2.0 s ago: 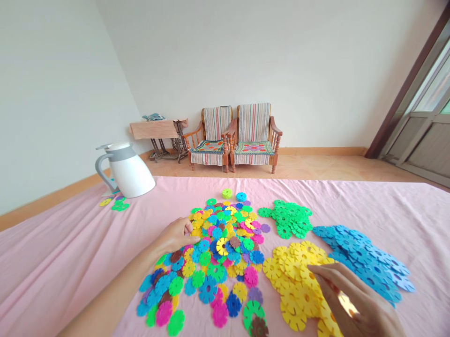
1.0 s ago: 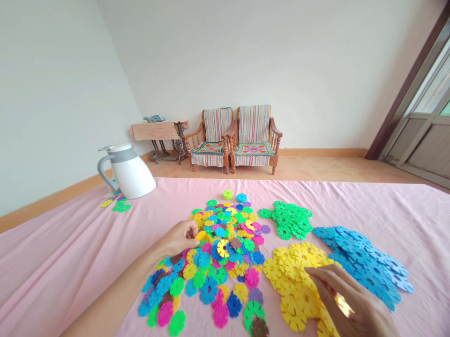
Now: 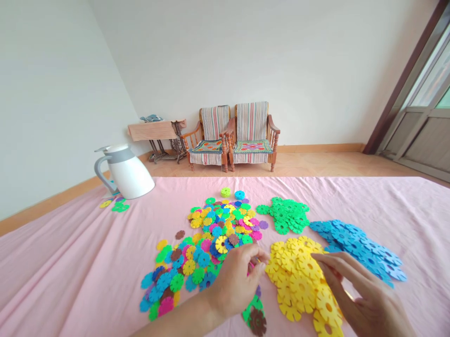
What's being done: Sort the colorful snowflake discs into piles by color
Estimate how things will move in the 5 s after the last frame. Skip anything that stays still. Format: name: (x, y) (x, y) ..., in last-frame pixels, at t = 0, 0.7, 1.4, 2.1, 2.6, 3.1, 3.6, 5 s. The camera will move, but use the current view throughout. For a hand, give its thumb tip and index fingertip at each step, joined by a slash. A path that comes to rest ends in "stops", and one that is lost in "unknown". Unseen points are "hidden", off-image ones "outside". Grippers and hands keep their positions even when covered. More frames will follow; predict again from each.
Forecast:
yellow snowflake disc: (221, 244) (221, 244) (221, 244) (211, 266) (269, 262) hidden hidden hidden
left hand: (269, 269)/(275, 268) (193, 284)/(210, 283) (181, 258)/(189, 256) (206, 268)/(219, 262) (270, 269)/(274, 264) (256, 306)/(261, 292) (197, 274)/(208, 271) (202, 239)/(208, 238)

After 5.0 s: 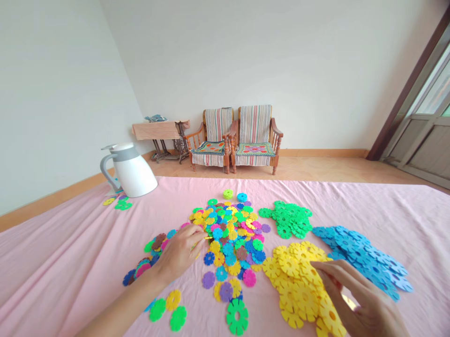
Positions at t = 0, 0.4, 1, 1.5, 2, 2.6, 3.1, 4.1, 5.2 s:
yellow snowflake disc: (208, 238) (247, 265) hidden hidden hidden hidden hidden hidden hidden
green snowflake disc: (238, 316) (238, 316) (238, 316) (238, 316) hidden hidden hidden hidden (260, 292)
left hand: (204, 240)/(210, 239) (243, 259)/(245, 263) (263, 290)/(264, 255) (230, 294)/(237, 282) (211, 295)/(223, 289) (206, 251)/(213, 234) (192, 272)/(201, 272) (201, 249)/(192, 260) (253, 294)/(262, 269)
right hand: (323, 281)/(315, 270) (328, 280)/(318, 267) (330, 282)/(321, 270) (329, 283)/(319, 270) (326, 283)/(316, 269) (327, 281)/(317, 273) (325, 284)/(317, 274) (325, 285)/(315, 275) (271, 294)/(267, 287)

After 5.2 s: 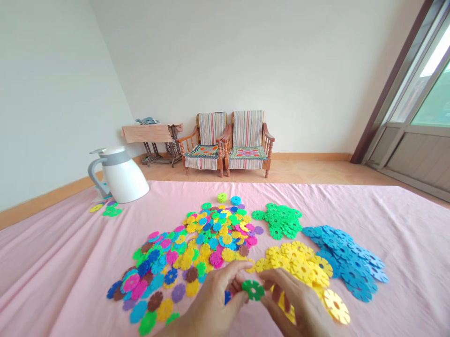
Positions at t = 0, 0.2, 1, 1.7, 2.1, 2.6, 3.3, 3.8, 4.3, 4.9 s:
green snowflake disc: (253, 289) (264, 272) hidden hidden hidden hidden hidden hidden hidden hidden
blue snowflake disc: hidden hidden hidden (218, 241) (235, 203) (234, 199) stops
left hand: (248, 295)/(255, 270) (241, 280)/(246, 260) (203, 235)/(203, 230) (202, 235)/(203, 231) (202, 235)/(204, 232) (202, 235)/(204, 232) (195, 232)/(195, 228) (196, 232)/(196, 229) (197, 232)/(197, 229) (191, 230)/(192, 227)
right hand: (264, 294)/(260, 288) (265, 268)/(266, 277) (240, 243)/(223, 241) (230, 253)/(220, 238) (238, 211)/(237, 203) (234, 198)/(236, 193) (221, 278)/(212, 278) (239, 274)/(224, 272) (238, 274)/(218, 263) (247, 265)/(227, 250)

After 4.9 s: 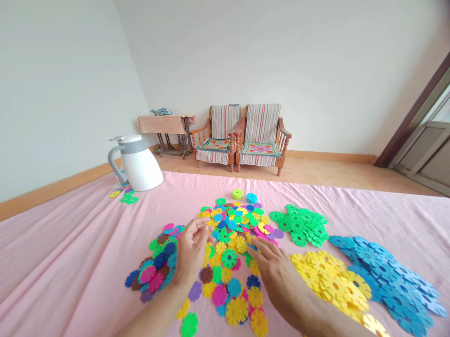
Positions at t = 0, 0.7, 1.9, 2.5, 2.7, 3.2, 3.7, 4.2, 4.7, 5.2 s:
green snowflake disc: (229, 258) (229, 260) (222, 236) (225, 244) (262, 220) hidden hidden hidden hidden hidden
green snowflake disc: hidden hidden hidden hidden (236, 246) (236, 246) (232, 246) (248, 231) (233, 246) (234, 247)
right hand: (268, 269)/(245, 250) (229, 271)/(224, 258) (225, 240)/(221, 237) (232, 241)/(229, 245) (267, 218)/(261, 222) (290, 213)/(283, 212) (233, 253)/(229, 241) (251, 229)/(245, 235) (232, 250)/(229, 247) (232, 253)/(233, 247)

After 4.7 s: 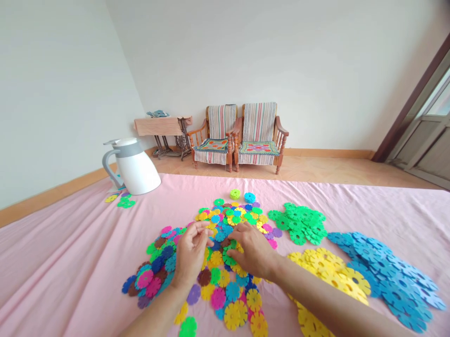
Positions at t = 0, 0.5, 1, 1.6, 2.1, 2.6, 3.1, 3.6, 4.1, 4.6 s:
green snowflake disc: (231, 247) (232, 248) (274, 214) hidden hidden hidden hidden hidden hidden hidden
green snowflake disc: (229, 256) (229, 256) (229, 256) (231, 259) (273, 239) (308, 221) hidden hidden hidden hidden
left hand: (210, 230)/(209, 226) (209, 230)/(209, 226) (210, 230)/(209, 225) (208, 229)/(207, 226) (208, 229)/(207, 225) (218, 237)/(221, 235) outside/(267, 277) (199, 267)/(200, 277) (209, 274)/(218, 273) (198, 227)/(201, 227)
right hand: (230, 252)/(227, 248) (230, 254)/(232, 248) (278, 212)/(272, 214) (239, 261)/(233, 255) (246, 242)/(244, 248) (301, 215)/(296, 211) (331, 294)/(319, 280) (337, 291)/(325, 277) (338, 291)/(327, 277) (342, 290)/(329, 278)

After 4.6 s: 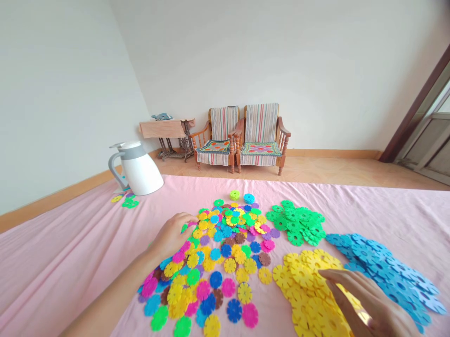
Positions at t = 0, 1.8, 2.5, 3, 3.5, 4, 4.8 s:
green snowflake disc: hidden (180, 249) (194, 259) (194, 251) (221, 248) (268, 237) hidden
left hand: (197, 227)/(200, 227) (187, 256)/(200, 242) (189, 271)/(200, 257) (194, 251)/(199, 248) (222, 247)/(225, 250) (213, 231)/(215, 234) (173, 216)/(173, 216)
right hand: (334, 290)/(324, 279) (333, 292)/(324, 279) (334, 292)/(324, 279) (334, 291)/(325, 280) (276, 280)/(265, 277) (275, 240)/(273, 243) (241, 248)/(237, 254)

